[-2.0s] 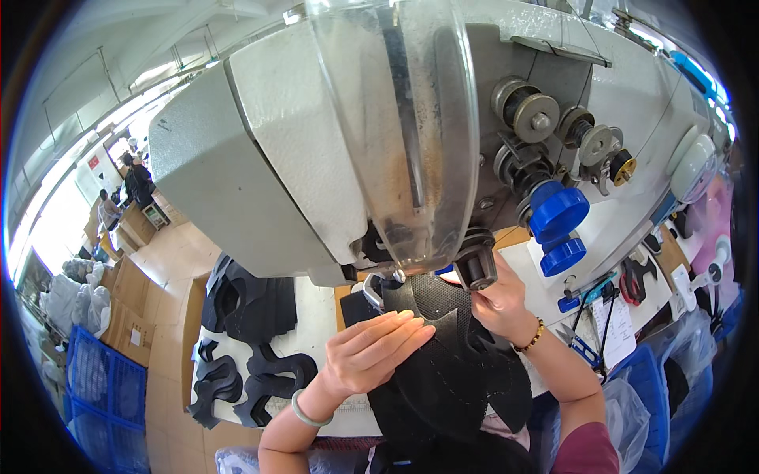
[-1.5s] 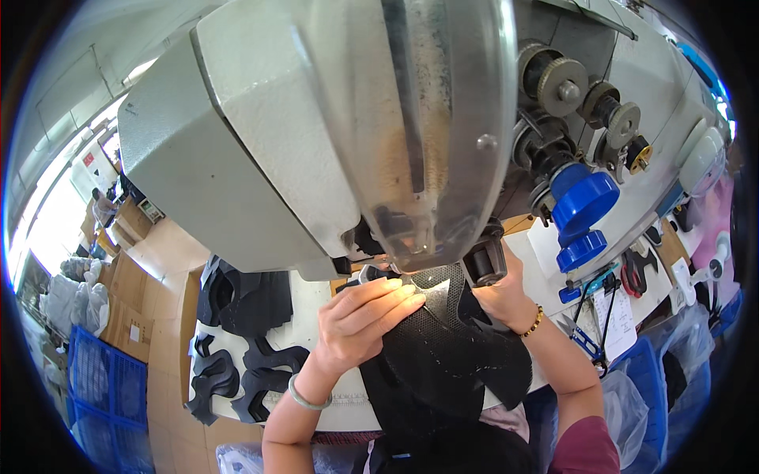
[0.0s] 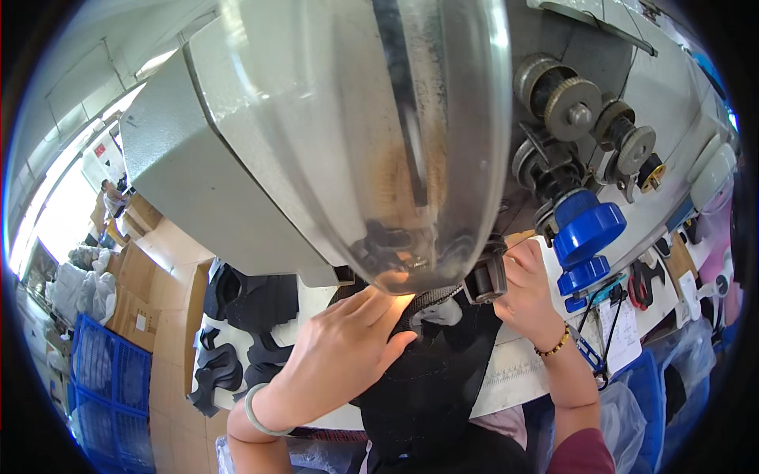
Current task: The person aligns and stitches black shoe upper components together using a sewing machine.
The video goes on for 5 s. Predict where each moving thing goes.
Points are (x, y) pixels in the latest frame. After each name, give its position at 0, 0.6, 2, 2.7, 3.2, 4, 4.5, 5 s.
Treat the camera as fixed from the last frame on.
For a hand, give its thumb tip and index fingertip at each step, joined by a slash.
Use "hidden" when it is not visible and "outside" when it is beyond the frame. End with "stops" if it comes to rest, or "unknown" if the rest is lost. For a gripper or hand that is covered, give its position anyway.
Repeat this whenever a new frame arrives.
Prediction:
black mesh shoe upper: (433, 302) (425, 307) (413, 317) (424, 305) (433, 309) (433, 302) (444, 314) (452, 313)
left hand: (400, 337)/(398, 309) (380, 299)/(385, 281) (397, 355)/(380, 310) (394, 334)/(409, 293) (403, 326)/(418, 299) (406, 317)/(411, 303) (411, 324)/(422, 300) (413, 316)/(427, 294)
right hand: (488, 287)/(479, 273) (477, 313)/(454, 301) (437, 361)/(426, 311) (467, 306)/(442, 278) (480, 306)/(450, 293) (471, 305)/(447, 285) (495, 280)/(511, 243) (473, 285)/(463, 269)

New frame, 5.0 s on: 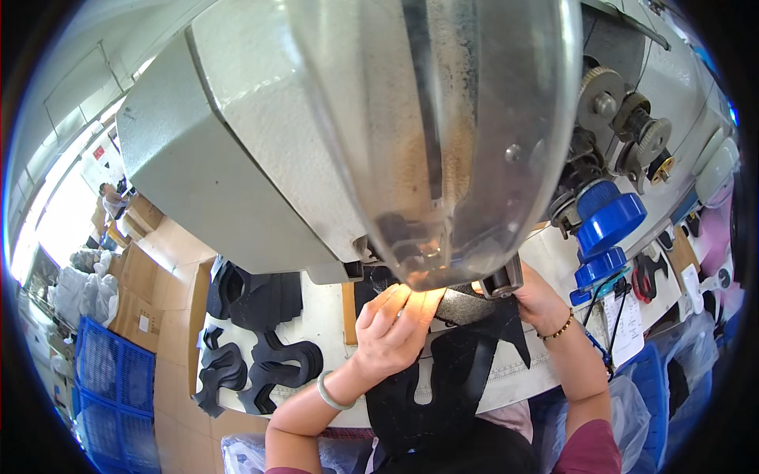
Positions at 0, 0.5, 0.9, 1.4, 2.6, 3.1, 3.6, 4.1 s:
black mesh shoe upper: (460, 308) (450, 314) (442, 324) (433, 337) (449, 317) (429, 378) stops
curved black overlay piece: hidden hidden hidden hidden hidden hidden (285, 358) (270, 363)
left hand: (421, 312)/(435, 289) (415, 310)/(431, 289) (412, 311)/(429, 299) (408, 303)/(415, 300) (398, 296)/(426, 279) (350, 322)/(350, 311) (272, 337)/(252, 337) (244, 342)/(244, 350)
right hand: (481, 280)/(471, 264) (468, 303)/(462, 286) (457, 314)/(444, 307) (443, 330)/(457, 348) (518, 198)/(524, 188) (493, 410)/(474, 409) (464, 362)/(470, 337) (447, 339)/(454, 330)

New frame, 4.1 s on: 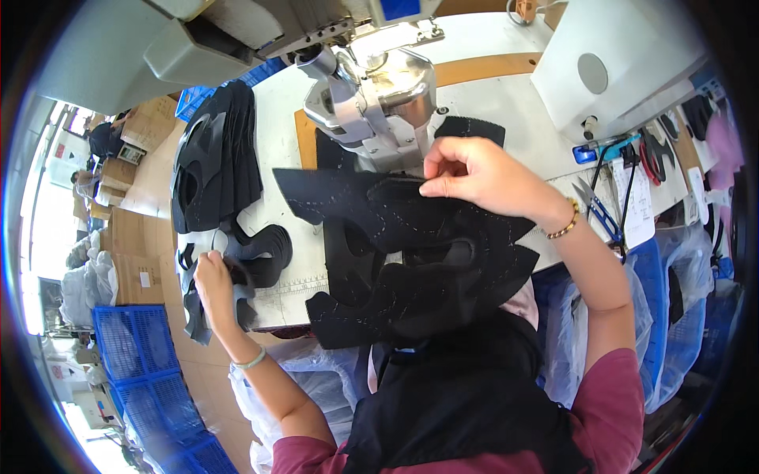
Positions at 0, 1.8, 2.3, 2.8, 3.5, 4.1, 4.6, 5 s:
black mesh shoe upper: (409, 255) (429, 132) (428, 138) (434, 126) (413, 119) stops
curved black overlay piece: (243, 267) (442, 153) (435, 159) (437, 155) (416, 160) (418, 143) (422, 135) (418, 136)
left hand: (212, 251)/(216, 261) (364, 156)/(340, 140) (349, 158)/(331, 154) (349, 164)/(327, 152) (359, 150)/(330, 111) (364, 133)/(352, 118) (369, 135)/(358, 114) (373, 139)/(363, 122)
right hand: (427, 193)/(435, 182) (473, 178)/(474, 163) (457, 185)/(473, 165) (456, 192)/(489, 157) (444, 182)/(435, 168) (451, 145)/(449, 132) (449, 129)/(462, 111) (444, 137)/(463, 119)

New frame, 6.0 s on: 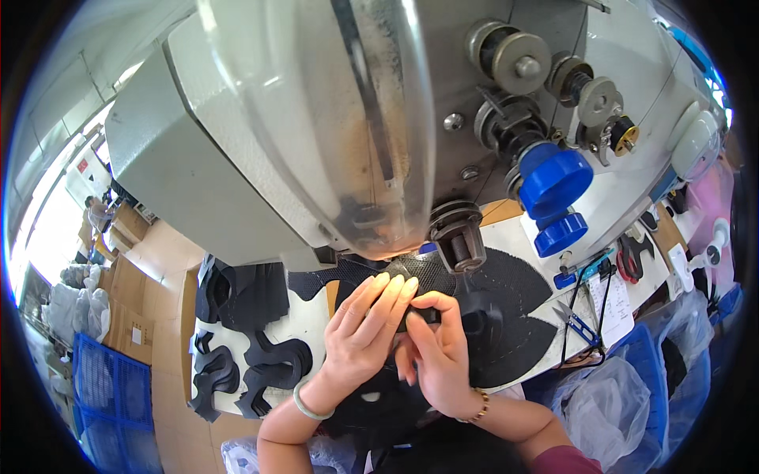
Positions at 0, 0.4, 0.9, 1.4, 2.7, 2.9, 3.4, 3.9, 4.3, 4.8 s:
black mesh shoe upper: (463, 302) (444, 316) (442, 305) (449, 308) (431, 325) (426, 324) (421, 320) (427, 317) (420, 307) (414, 302)
curved black overlay piece: (421, 310) (432, 316) (411, 305) (419, 306) (424, 314) (419, 311) (412, 292) (408, 294) (396, 301) (391, 299)
left hand: (396, 317)/(407, 287) (384, 317)/(405, 288) (471, 340)/(463, 329) (474, 335)/(465, 335) (372, 306)/(372, 331) (365, 299)/(367, 324) (361, 277)/(363, 301) (387, 303)/(371, 292) (397, 336)/(397, 290) (388, 309)/(384, 279)
right hand: (414, 325)/(414, 306) (478, 307)/(484, 285) (480, 308)/(476, 291) (476, 309)/(468, 281) (473, 327)/(464, 310) (463, 331)/(454, 301) (456, 308)/(455, 293) (433, 309)/(430, 289) (402, 314)/(400, 304) (397, 290)/(393, 299)

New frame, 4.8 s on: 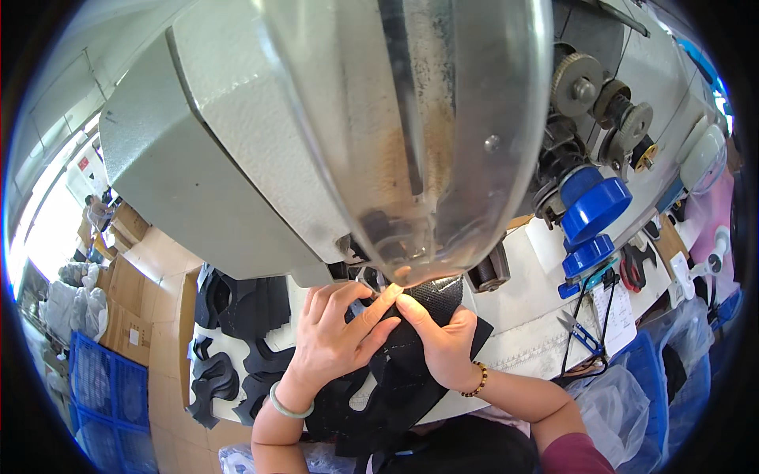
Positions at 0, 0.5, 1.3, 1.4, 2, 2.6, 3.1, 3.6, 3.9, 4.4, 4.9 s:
black mesh shoe upper: (421, 314) (412, 310) (417, 305) (419, 301) (410, 313) (411, 319) (403, 321) (393, 324) (392, 322) (395, 333) (405, 333)
curved black overlay piece: (397, 310) (391, 316) (399, 326) (405, 328) (396, 348) (398, 343) (384, 343) (367, 337) (375, 338) (395, 331) (405, 339)
left hand: (394, 321)/(391, 291) (371, 310)/(385, 288) (385, 316)/(391, 281) (386, 321)/(396, 284) (362, 322)/(378, 297) (380, 332)/(392, 298) (368, 324)/(381, 298) (351, 318)/(375, 302) (355, 316)/(375, 297) (374, 312)/(386, 288) (384, 316)/(386, 287)
right hand: (404, 302)/(399, 311) (410, 308)/(407, 308) (422, 312)/(417, 314) (427, 307)/(423, 308) (435, 321)/(427, 313) (405, 340)/(397, 358) (412, 328)/(405, 326) (391, 336)/(388, 347) (398, 328)/(399, 347) (391, 355)/(387, 379) (419, 331)/(405, 340)

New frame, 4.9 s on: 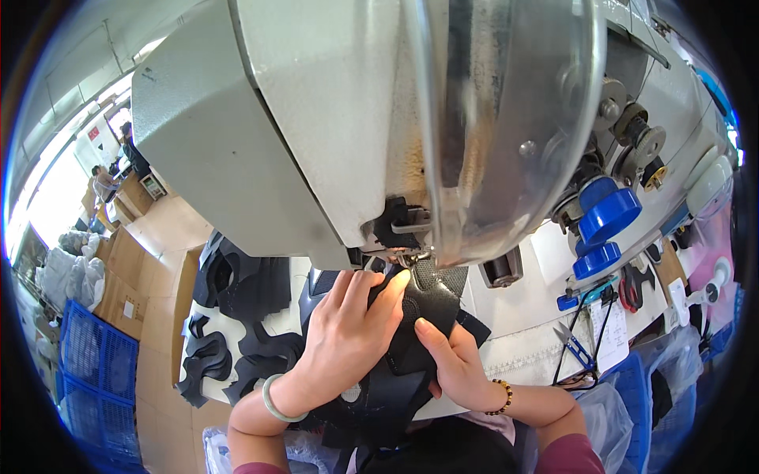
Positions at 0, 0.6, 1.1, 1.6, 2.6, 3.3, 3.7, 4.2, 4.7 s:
black mesh shoe upper: (409, 326) (432, 324) (421, 324) (417, 332) (426, 313) (414, 318) (407, 312) (403, 294) (415, 282)
curved black overlay piece: (409, 332) (436, 346) (437, 328) (434, 338) (427, 303) (422, 315) (413, 310) (421, 293) (415, 279)
left hand: (391, 307)/(397, 278) (417, 310)/(403, 288) (396, 327)/(418, 324) (392, 338)/(411, 333) (385, 304)/(411, 294) (386, 306)/(397, 288) (362, 295)/(366, 278) (409, 322)/(422, 299) (405, 297)/(411, 282)
right hand: (423, 324)/(408, 333) (451, 281)/(433, 286) (486, 300)/(498, 317) (479, 309)/(493, 325) (480, 274)/(479, 277) (460, 295)/(463, 312) (451, 296)/(451, 317) (442, 281)/(440, 292) (479, 247)/(469, 238)

